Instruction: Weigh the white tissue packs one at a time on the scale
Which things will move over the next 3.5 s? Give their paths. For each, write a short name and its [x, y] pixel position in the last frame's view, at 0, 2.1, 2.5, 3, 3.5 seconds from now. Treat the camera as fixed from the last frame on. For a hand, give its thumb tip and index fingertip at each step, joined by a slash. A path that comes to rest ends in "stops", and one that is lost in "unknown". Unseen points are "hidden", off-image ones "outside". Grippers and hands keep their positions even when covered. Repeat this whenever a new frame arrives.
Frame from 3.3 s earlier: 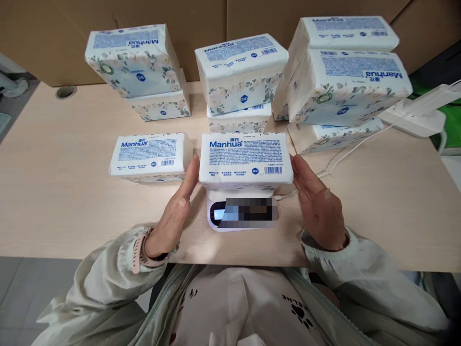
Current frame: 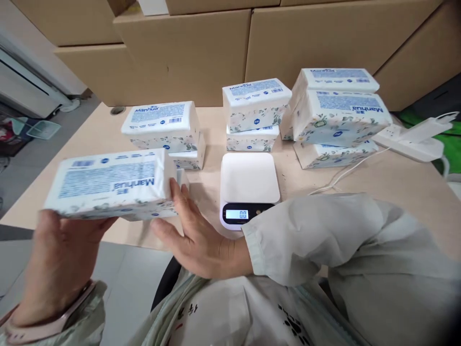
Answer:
white Manhua tissue pack: [112, 183] [254, 166] stops
white Manhua tissue pack: [151, 211] [196, 132] stops
left hand: [48, 210]/[94, 177] [202, 185]/[210, 155] stops
right hand: [138, 232]/[169, 178] [318, 198]/[318, 163] [321, 197]/[314, 165] [322, 196]/[312, 165] [318, 195]/[309, 166]

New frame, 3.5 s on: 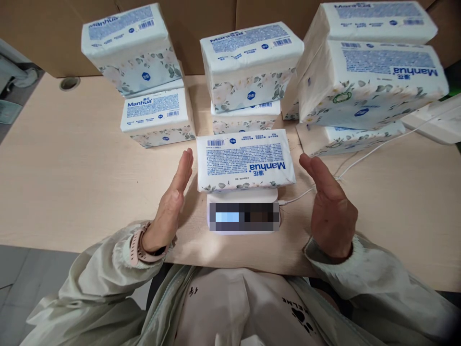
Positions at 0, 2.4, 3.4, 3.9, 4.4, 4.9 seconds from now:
white Manhua tissue pack: [158, 116] hidden [240, 167] [244, 163] stops

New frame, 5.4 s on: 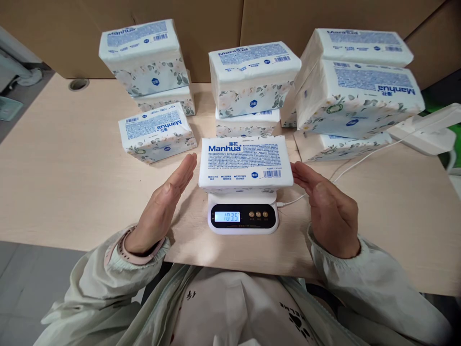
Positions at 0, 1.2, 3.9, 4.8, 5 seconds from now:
white Manhua tissue pack: [254, 77] [254, 77] [256, 145] [247, 161] [247, 161]
right hand: [311, 185]/[301, 165] [314, 180]/[301, 162] [311, 181]/[308, 129] [321, 187]/[311, 163] [321, 186]/[309, 163]

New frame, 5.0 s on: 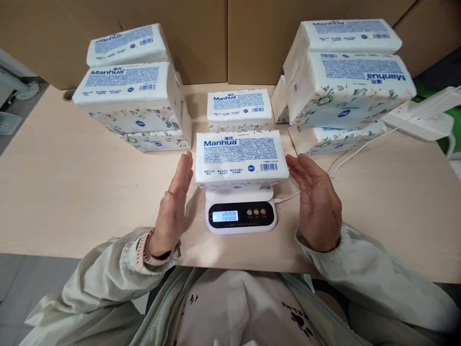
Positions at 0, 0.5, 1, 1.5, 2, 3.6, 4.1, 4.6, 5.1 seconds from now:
white Manhua tissue pack: [241, 159] [241, 159] [241, 159] [241, 159] [163, 168] [147, 157] stops
white Manhua tissue pack: [240, 110] [240, 110] [240, 110] [240, 110] [240, 110] [232, 103] [241, 159] stops
left hand: [165, 191]/[191, 154] [166, 193]/[190, 155] [165, 192]/[190, 156] [167, 191]/[194, 157] [139, 203]/[141, 178] unknown
right hand: [315, 179]/[302, 157] [317, 178]/[297, 158] [317, 178]/[298, 159] [315, 180]/[294, 161] [210, 210]/[200, 156] [279, 132]/[269, 80] [295, 187]/[297, 151] [325, 185]/[307, 163] [324, 184]/[303, 164]

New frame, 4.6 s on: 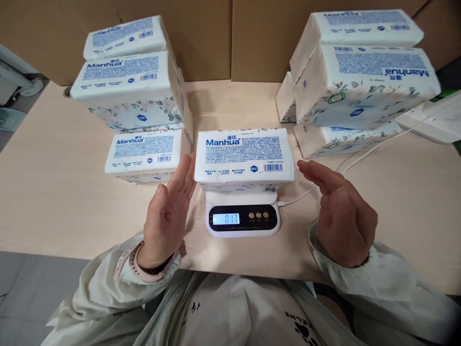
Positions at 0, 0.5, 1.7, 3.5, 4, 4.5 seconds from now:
white Manhua tissue pack: [366, 85] [366, 85] [366, 85] [366, 85] [275, 149] [245, 162]
left hand: [159, 177]/[198, 154] [160, 177]/[198, 156] [164, 178]/[204, 158] [274, 69]/[296, 67] [196, 198]/[238, 147] [172, 217]/[191, 161]
right hand: [335, 190]/[316, 166] [333, 188]/[311, 167] [342, 184]/[309, 169] outside/[450, 63] [322, 200]/[334, 143] [316, 191]/[315, 158]

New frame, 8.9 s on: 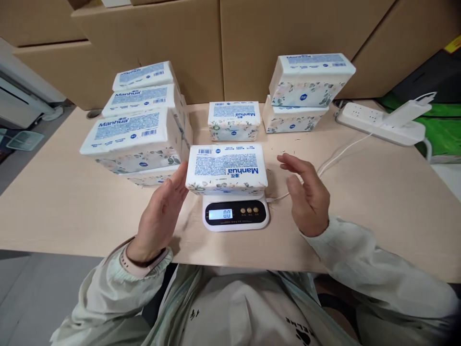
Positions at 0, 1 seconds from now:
right hand: [285, 180]/[281, 155] [302, 180]/[283, 167]

